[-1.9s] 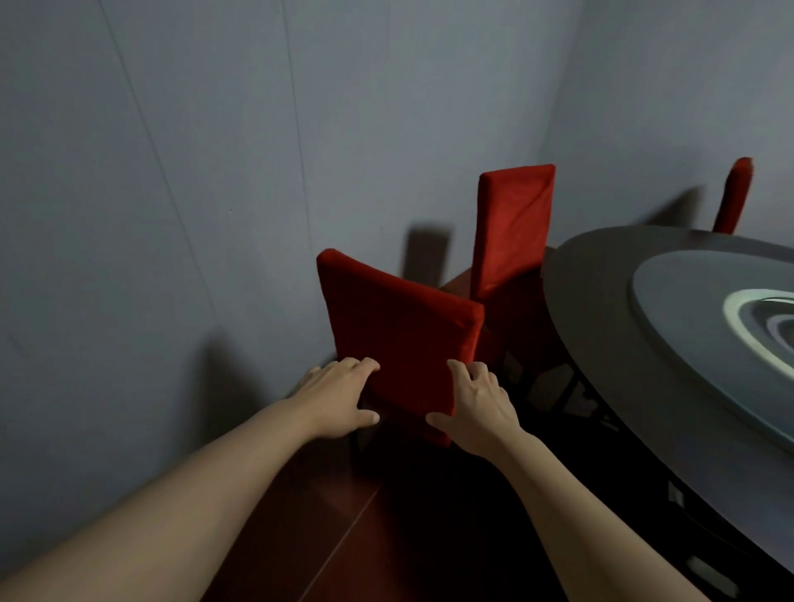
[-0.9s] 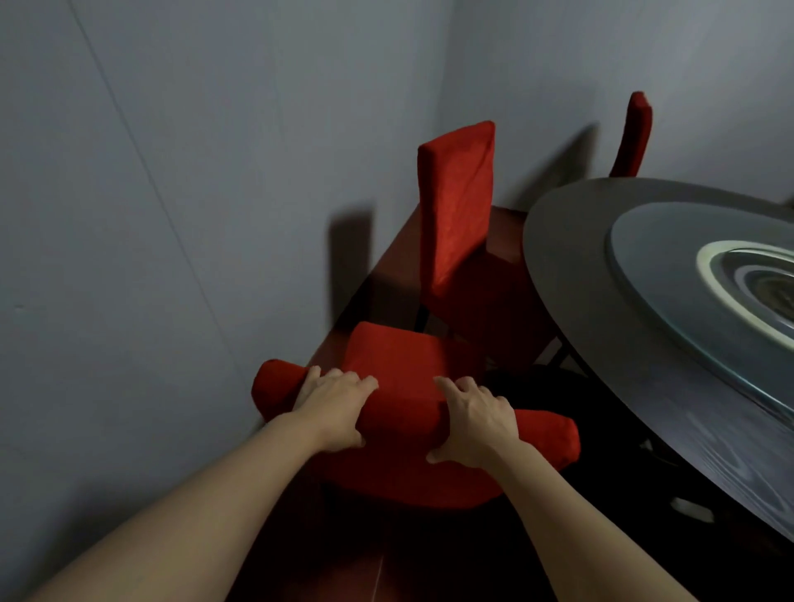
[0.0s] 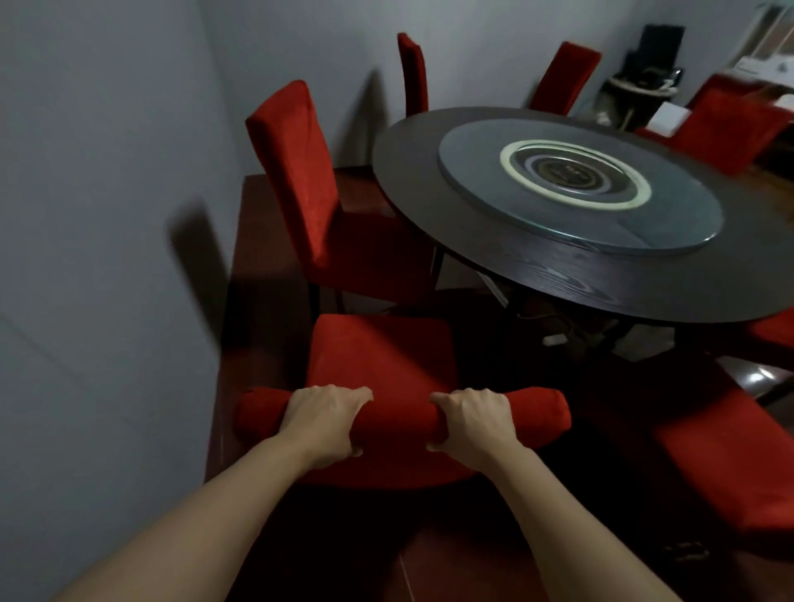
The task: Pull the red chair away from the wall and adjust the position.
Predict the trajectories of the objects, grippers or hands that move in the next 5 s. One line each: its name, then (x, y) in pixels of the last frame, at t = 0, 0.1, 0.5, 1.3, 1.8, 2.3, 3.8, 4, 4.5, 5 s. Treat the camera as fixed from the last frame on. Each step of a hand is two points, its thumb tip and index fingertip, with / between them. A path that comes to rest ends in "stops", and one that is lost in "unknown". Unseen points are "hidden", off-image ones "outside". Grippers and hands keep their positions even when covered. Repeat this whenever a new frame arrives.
red fabric-covered chair: (397, 410) (400, 420) (392, 461) (376, 470) (386, 446) (383, 437) (415, 387) (433, 386) (449, 394) (427, 426)
left hand: (367, 438)/(372, 397) (366, 454)/(373, 411) (338, 518)/(349, 465) (306, 479)/(324, 433) (323, 445)/(343, 405) (318, 433)/(344, 395) (370, 349)/(382, 330) (391, 352)/(403, 328) (407, 364)/(423, 337) (375, 418)/(389, 383)
right hand: (421, 438)/(429, 397) (421, 456)/(432, 413) (419, 520)/(434, 476) (363, 515)/(394, 489) (376, 485)/(408, 470) (374, 471)/(403, 461) (427, 389)/(449, 367) (450, 388)/(468, 361) (475, 406)/(489, 373) (447, 463)/(472, 435)

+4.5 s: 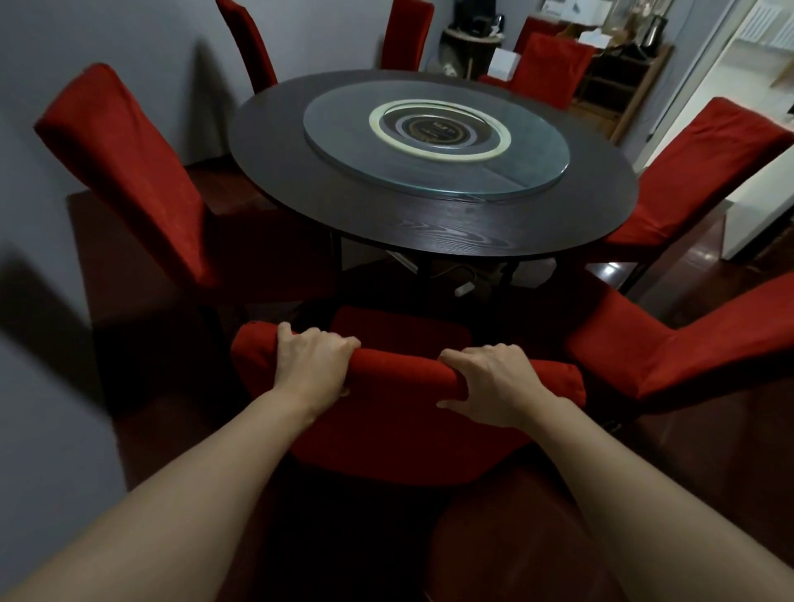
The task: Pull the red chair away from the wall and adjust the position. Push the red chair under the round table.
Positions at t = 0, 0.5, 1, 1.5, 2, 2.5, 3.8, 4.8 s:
red fabric-covered chair: (397, 391) (390, 414) (388, 419) (414, 408) (411, 411) (196, 210) stops
left hand: (346, 378)/(354, 344) (329, 449)/(333, 405) (311, 448)/(322, 405) (359, 426)/(361, 392) (373, 430)/(372, 392) (391, 412)/(366, 357) (82, 180)/(77, 153) (113, 94)/(123, 80)
right hand: (429, 400)/(433, 360) (419, 466)/(434, 428) (406, 468)/(429, 437) (452, 451)/(459, 406) (464, 450)/(470, 404) (433, 404)/(441, 361) (137, 186)/(158, 164) (126, 104)/(154, 97)

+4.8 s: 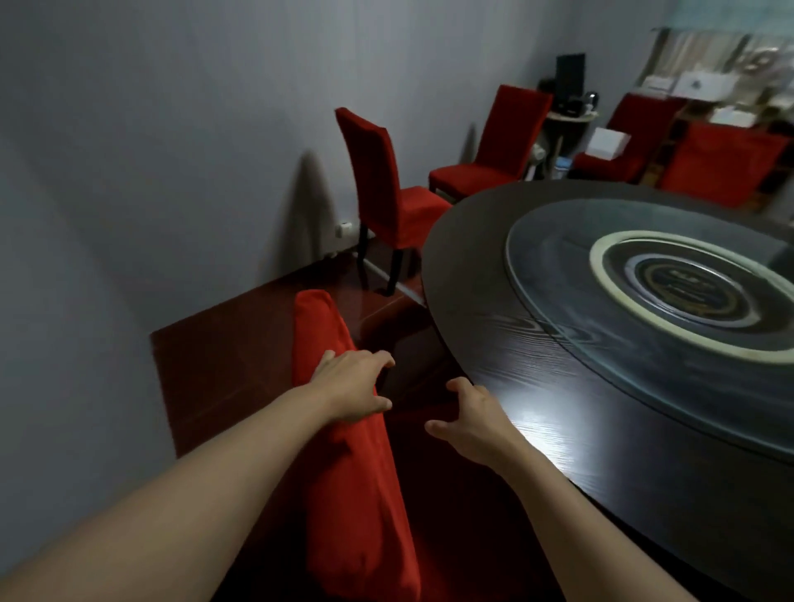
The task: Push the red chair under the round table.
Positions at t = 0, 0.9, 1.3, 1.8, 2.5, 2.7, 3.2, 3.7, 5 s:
red fabric-covered chair: (360, 472) (360, 472) (360, 472) (360, 472) (400, 472) (401, 467) (398, 481) (393, 503) (367, 509)
left hand: (393, 396)/(394, 353) (410, 332)/(431, 310) (398, 344)/(428, 328) (385, 349)/(420, 341) (290, 354)/(341, 354) (312, 355)/(342, 348) (310, 381)/(333, 373) (305, 411)/(330, 402) (274, 443)/(321, 442)
right hand: (424, 422)/(446, 380) (435, 349)/(474, 335) (405, 358)/(456, 349) (394, 366)/(446, 367) (310, 390)/(359, 376) (322, 395)/(355, 386) (322, 419)/(351, 413) (328, 477)/(356, 455) (333, 545)/(369, 520)

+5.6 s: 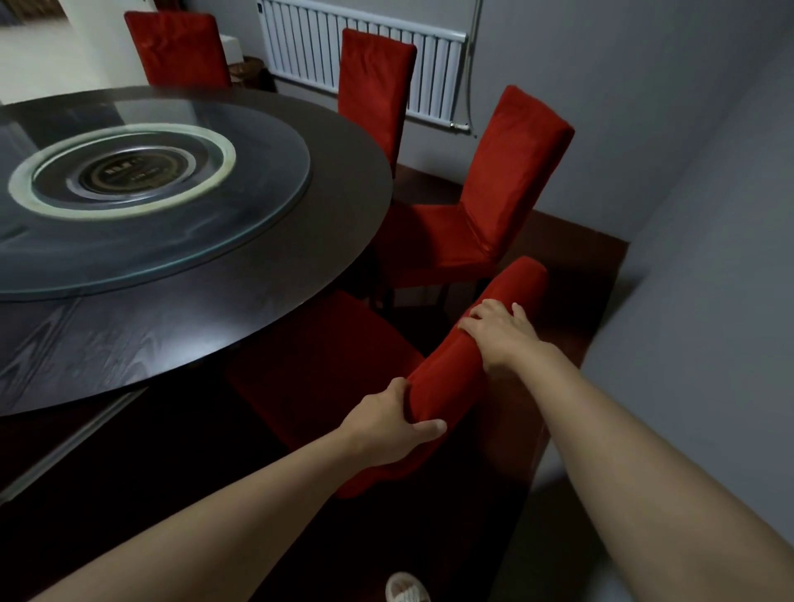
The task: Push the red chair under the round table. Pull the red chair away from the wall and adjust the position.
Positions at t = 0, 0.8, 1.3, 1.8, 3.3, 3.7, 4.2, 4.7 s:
left hand: (445, 417)/(414, 379) (143, 428)/(116, 387) outside outside unknown
right hand: (492, 366)/(460, 324) (236, 386)/(227, 321) outside outside outside outside outside outside

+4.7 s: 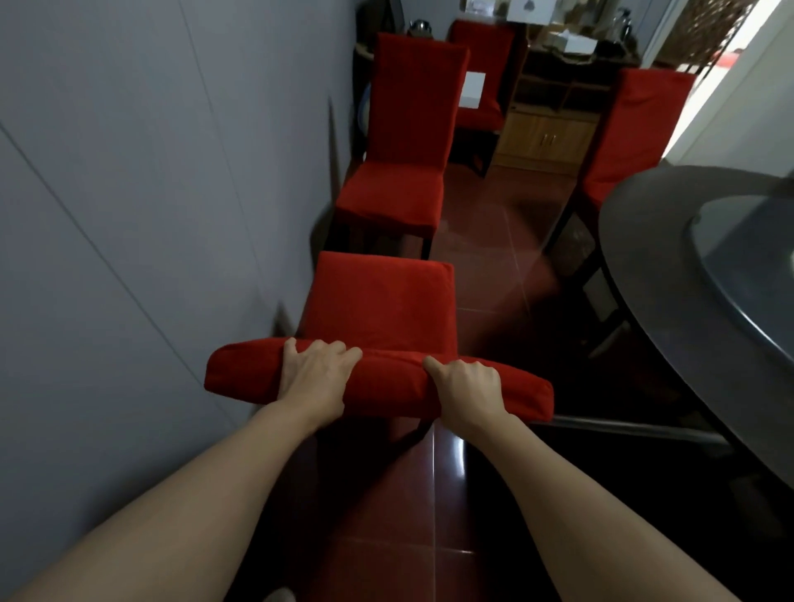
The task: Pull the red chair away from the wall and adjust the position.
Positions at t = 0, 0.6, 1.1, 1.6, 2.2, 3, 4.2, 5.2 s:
red fabric-covered chair: (387, 366) (371, 408) (398, 481) (416, 554) (443, 598) (501, 514) (463, 534) (540, 532)
left hand: (343, 393)/(358, 360) (296, 462)/(344, 403) (323, 575)/(381, 509) outside/(385, 598) outside (429, 521)/(478, 465) (395, 470)/(453, 461) (476, 467)/(521, 456)
right hand: (445, 388)/(428, 362) (433, 468)/(421, 430) (487, 566)/(468, 530) outside outside outside/(579, 564) outside/(493, 598) outside

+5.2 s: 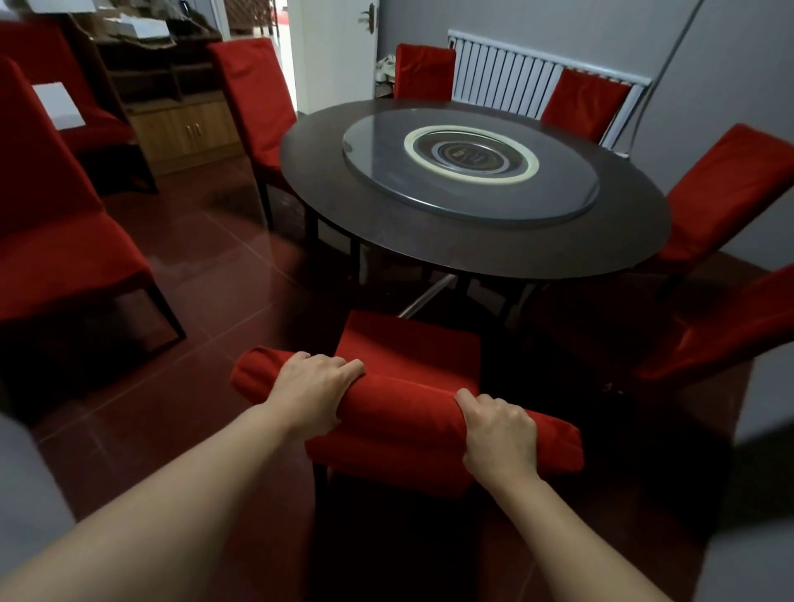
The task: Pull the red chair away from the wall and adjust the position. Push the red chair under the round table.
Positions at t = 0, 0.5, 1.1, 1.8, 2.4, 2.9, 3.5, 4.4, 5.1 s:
red fabric-covered chair: (403, 406) (402, 412) (399, 411) (419, 372) (421, 372) (423, 369) (393, 396) (393, 396) hidden
left hand: (339, 410)/(359, 375) (323, 423)/(345, 402) (336, 407)/(365, 382) (362, 368)/(387, 342) (367, 362)/(389, 334) (368, 369)/(389, 334) (311, 312)/(291, 284) (56, 201)/(36, 181) (57, 118)/(35, 106)
right hand: (489, 460)/(467, 421) (489, 451)/(470, 428) (488, 458)/(466, 432) (497, 414)/(481, 378) (457, 397)/(474, 355) (442, 393)/(469, 346) (373, 328)/(380, 282) (128, 209)/(142, 180) (106, 123)/(110, 105)

